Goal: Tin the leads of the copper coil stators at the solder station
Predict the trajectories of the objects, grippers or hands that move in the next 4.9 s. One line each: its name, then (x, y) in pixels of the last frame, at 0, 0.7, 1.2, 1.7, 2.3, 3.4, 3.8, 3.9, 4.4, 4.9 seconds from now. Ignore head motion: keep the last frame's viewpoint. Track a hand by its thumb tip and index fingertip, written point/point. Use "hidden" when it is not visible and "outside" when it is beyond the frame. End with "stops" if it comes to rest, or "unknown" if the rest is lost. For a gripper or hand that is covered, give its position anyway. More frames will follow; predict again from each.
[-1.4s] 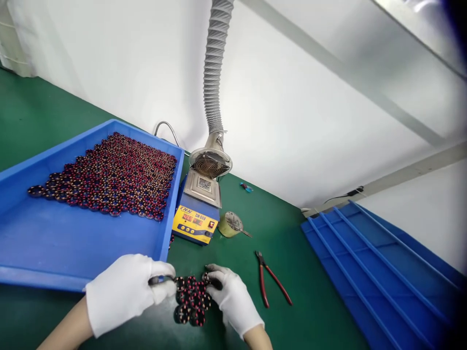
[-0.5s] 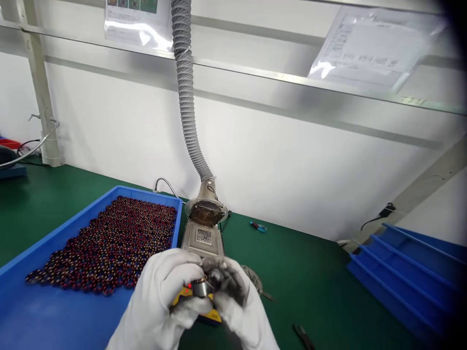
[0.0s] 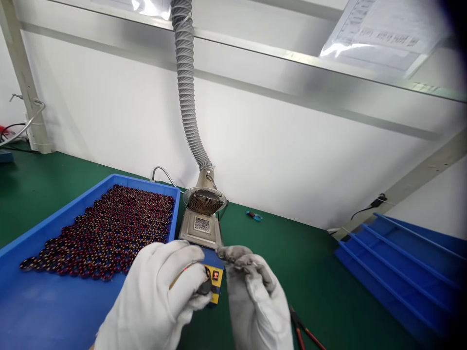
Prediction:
copper coil stator: (204, 283) (196, 272) (186, 276) (191, 276) (191, 280) (196, 274) (187, 279) (182, 291) (189, 284) (183, 287)
left hand: (196, 280)/(205, 275) (183, 268)/(195, 271) (174, 263)/(180, 268) (168, 254)/(174, 251) (182, 276)/(193, 280) (186, 275)/(191, 275) (191, 279)/(197, 254) (184, 261)/(186, 266) (169, 267)/(170, 253) (159, 249)/(166, 238)
right hand: (240, 267)/(238, 265) (200, 273)/(197, 255) (197, 273)/(189, 260) (200, 271)/(193, 261) (202, 277)/(192, 256) (197, 262)/(191, 261) (182, 290)/(194, 312) (179, 288)/(185, 314) (180, 287)/(190, 311) (174, 293)/(185, 318)

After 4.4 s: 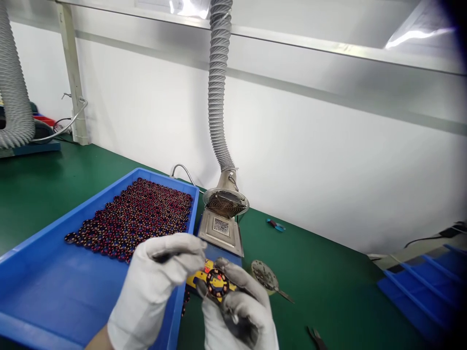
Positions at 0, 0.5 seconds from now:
left hand: (201, 263)/(202, 249) (191, 244)/(198, 234)

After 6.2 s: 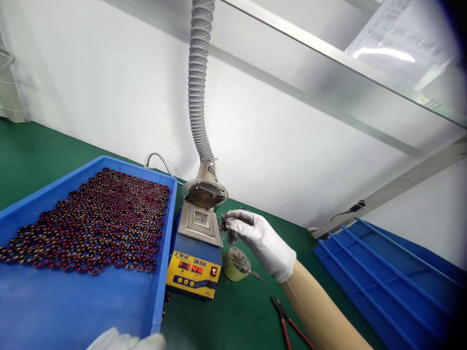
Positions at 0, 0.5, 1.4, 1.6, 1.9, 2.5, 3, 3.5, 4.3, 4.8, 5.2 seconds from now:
copper coil stator: (226, 225) (113, 296) (106, 276) stops
copper coil stator: hidden hidden hidden (184, 316) (217, 297) (250, 334) (217, 297) (217, 299) (215, 297) (203, 305) (211, 308)
right hand: (225, 220)/(224, 220) (109, 301)/(106, 293) (173, 321)/(162, 304) (177, 320)/(176, 319) (221, 301)/(219, 266) (295, 306)/(276, 305) (206, 282)/(209, 266) (229, 291)/(211, 276) (232, 296)/(217, 278) (217, 297)/(200, 278) (208, 280)/(192, 276)

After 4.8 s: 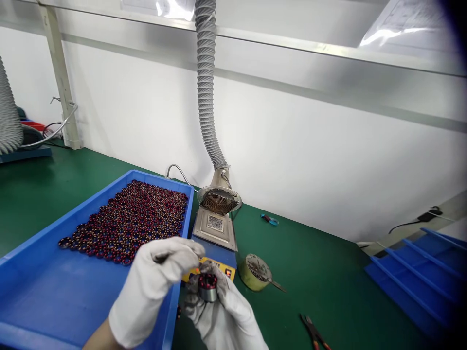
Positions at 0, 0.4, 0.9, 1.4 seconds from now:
copper coil stator: (208, 287) (213, 287) (219, 279) (214, 283)
left hand: (189, 252)/(193, 264) (206, 286)/(214, 288) (201, 288)/(211, 294) (201, 257)/(208, 259)
right hand: (219, 280)/(206, 266) (214, 270)/(201, 266) (220, 262)/(217, 264) (204, 290)/(214, 311)

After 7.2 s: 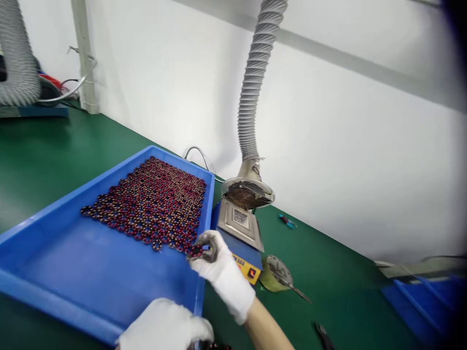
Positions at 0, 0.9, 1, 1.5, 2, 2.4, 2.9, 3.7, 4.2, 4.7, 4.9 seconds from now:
copper coil stator: hidden hidden hidden (208, 307) (339, 320) (322, 333) (318, 323) (286, 299) (292, 310) (292, 307) (292, 319)
left hand: outside (196, 298)/(194, 317) (196, 300)/(196, 315) (200, 306)/(197, 305) (310, 313)/(348, 296) (311, 326)/(325, 314) (303, 316)/(314, 301) (254, 263)/(275, 275) (283, 299)/(303, 309) (282, 321)/(309, 299) (278, 298)/(297, 311)
right hand: (190, 262)/(196, 245) (204, 311)/(196, 300) (195, 313)/(188, 299) (207, 318)/(205, 312) (381, 341)/(341, 282) (336, 323)/(334, 330) (352, 317)/(360, 329) (306, 311)/(274, 273) (296, 316)/(278, 282) (317, 315)/(289, 279) (309, 325)/(277, 279)

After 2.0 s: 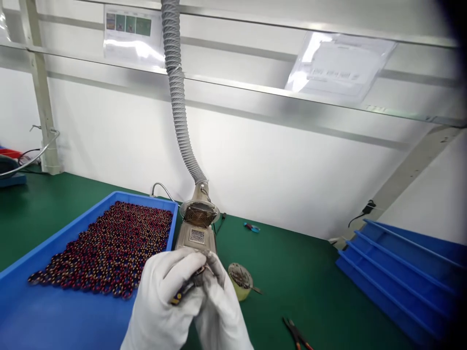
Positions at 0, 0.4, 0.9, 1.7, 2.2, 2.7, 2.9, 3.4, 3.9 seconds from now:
copper coil stator: (199, 275) (197, 289) (195, 285) (189, 280) (187, 284) (189, 283) (182, 289) (184, 288) (186, 288)
left hand: (194, 281)/(201, 258) (195, 290)/(202, 278) (190, 284)/(195, 271) (162, 260)/(173, 263) (180, 278)/(187, 278) (187, 297)/(194, 272) (176, 279)/(179, 279) (176, 285)/(181, 284) (175, 288)/(185, 287)
right hand: (208, 275)/(204, 253) (200, 278)/(203, 285) (211, 272)/(216, 278) (195, 282)/(187, 266) (188, 287)/(188, 271) (199, 281)/(191, 266) (191, 288)/(184, 269) (193, 293)/(184, 271) (193, 287)/(184, 269)

